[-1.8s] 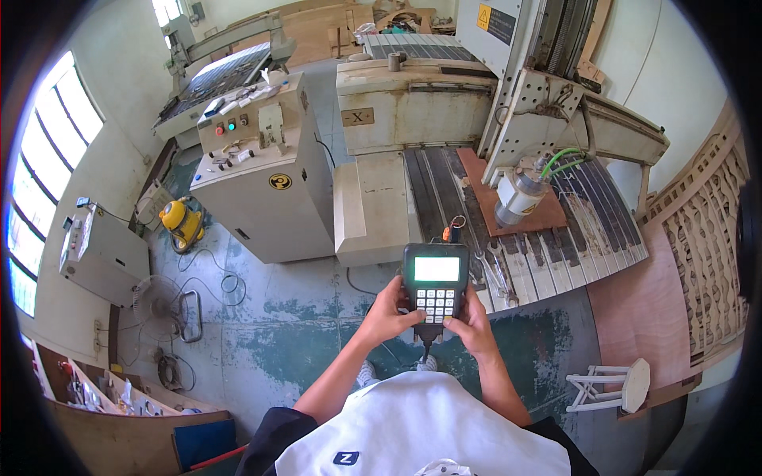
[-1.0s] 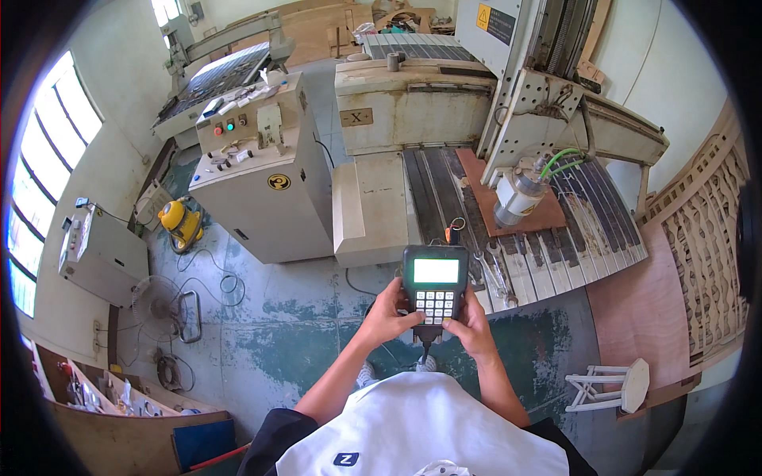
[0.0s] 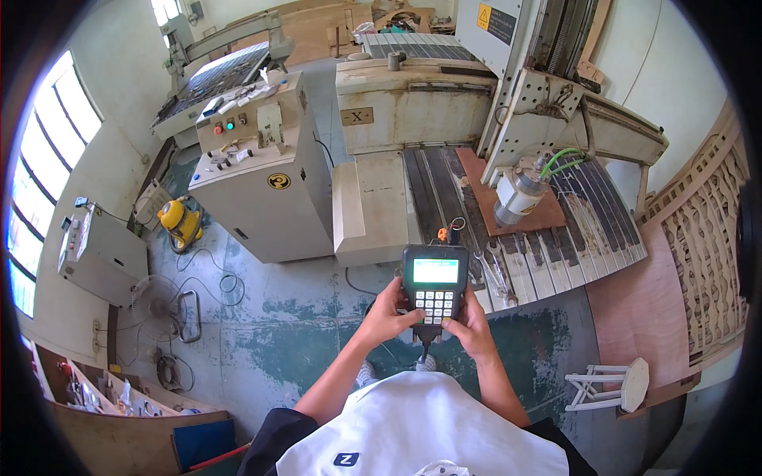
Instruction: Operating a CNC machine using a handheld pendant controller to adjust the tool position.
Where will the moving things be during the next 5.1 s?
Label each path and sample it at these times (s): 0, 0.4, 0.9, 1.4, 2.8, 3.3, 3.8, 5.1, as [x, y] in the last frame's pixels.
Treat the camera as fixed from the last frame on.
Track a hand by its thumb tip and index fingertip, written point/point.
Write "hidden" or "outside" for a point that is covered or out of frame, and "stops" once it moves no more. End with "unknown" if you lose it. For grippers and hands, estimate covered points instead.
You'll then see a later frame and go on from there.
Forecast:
black CNC pendant controller: [435, 286] [437, 283] [438, 281] [442, 275] [448, 255] [428, 263] [428, 262] [434, 266]
small USB drive with key ring: [455, 233] [456, 230] [456, 224] [459, 217] [378, 261] [392, 282] [395, 280] [400, 291]
left hand: [424, 312]/[415, 285] [423, 249]/[418, 237] [460, 238]/[454, 235] [465, 228]/[457, 222] [380, 244]/[389, 234] [415, 282]/[410, 277] [416, 282]/[413, 275] [421, 302]/[418, 281]
right hand: [444, 323]/[451, 278] [443, 320]/[453, 276] [444, 319]/[455, 274] [449, 312]/[460, 266] [448, 288]/[455, 258] [431, 297]/[443, 257] [432, 297]/[443, 257] [437, 301]/[447, 262]

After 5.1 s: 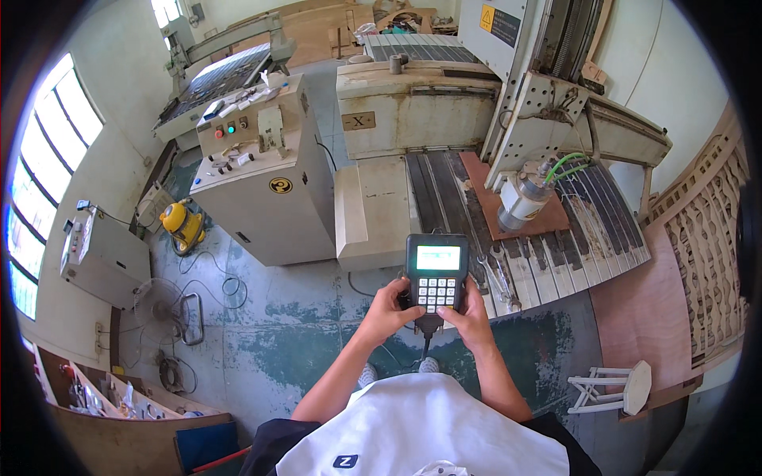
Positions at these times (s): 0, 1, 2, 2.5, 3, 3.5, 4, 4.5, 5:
black CNC pendant controller: [437, 274] [442, 282] [467, 308] [472, 325] [491, 335] [500, 340] [499, 338] [482, 336] [474, 338]
small USB drive with key ring: [402, 299] [380, 288] outside [400, 381] [398, 353] [411, 363] [417, 360] [424, 358] [436, 345]
left hand: [423, 310]/[421, 289] [399, 282]/[402, 283] outside outside [414, 359]/[413, 349] [436, 359]/[420, 368] [420, 345]/[424, 346] [433, 346]/[441, 340] [452, 353]/[451, 338]
right hand: [439, 309]/[450, 270] [444, 315]/[460, 276] [455, 339]/[480, 307] [456, 355]/[479, 324] [479, 366]/[503, 333] [494, 371]/[511, 337] [492, 369]/[511, 334] [474, 366]/[499, 333] [466, 368]/[493, 334]

